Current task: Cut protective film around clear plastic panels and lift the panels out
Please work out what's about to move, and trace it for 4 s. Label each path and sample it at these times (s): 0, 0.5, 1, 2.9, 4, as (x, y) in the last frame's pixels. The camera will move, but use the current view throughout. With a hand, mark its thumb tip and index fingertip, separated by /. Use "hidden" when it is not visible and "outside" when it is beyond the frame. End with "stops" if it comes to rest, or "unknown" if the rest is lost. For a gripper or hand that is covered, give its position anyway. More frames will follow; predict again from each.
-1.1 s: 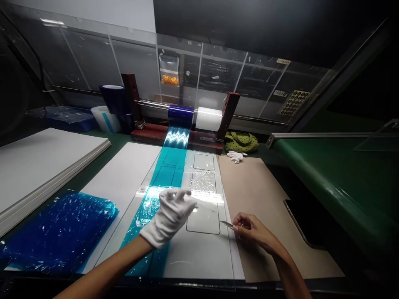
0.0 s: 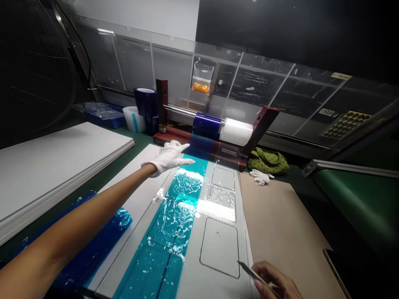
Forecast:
slim metal craft knife: (225, 269) (183, 248) (171, 238) (224, 253) (220, 208)
left hand: (194, 165)/(190, 148) (131, 275)/(141, 252) (134, 272)/(139, 247) (87, 261)/(95, 240) (164, 208)/(165, 197)

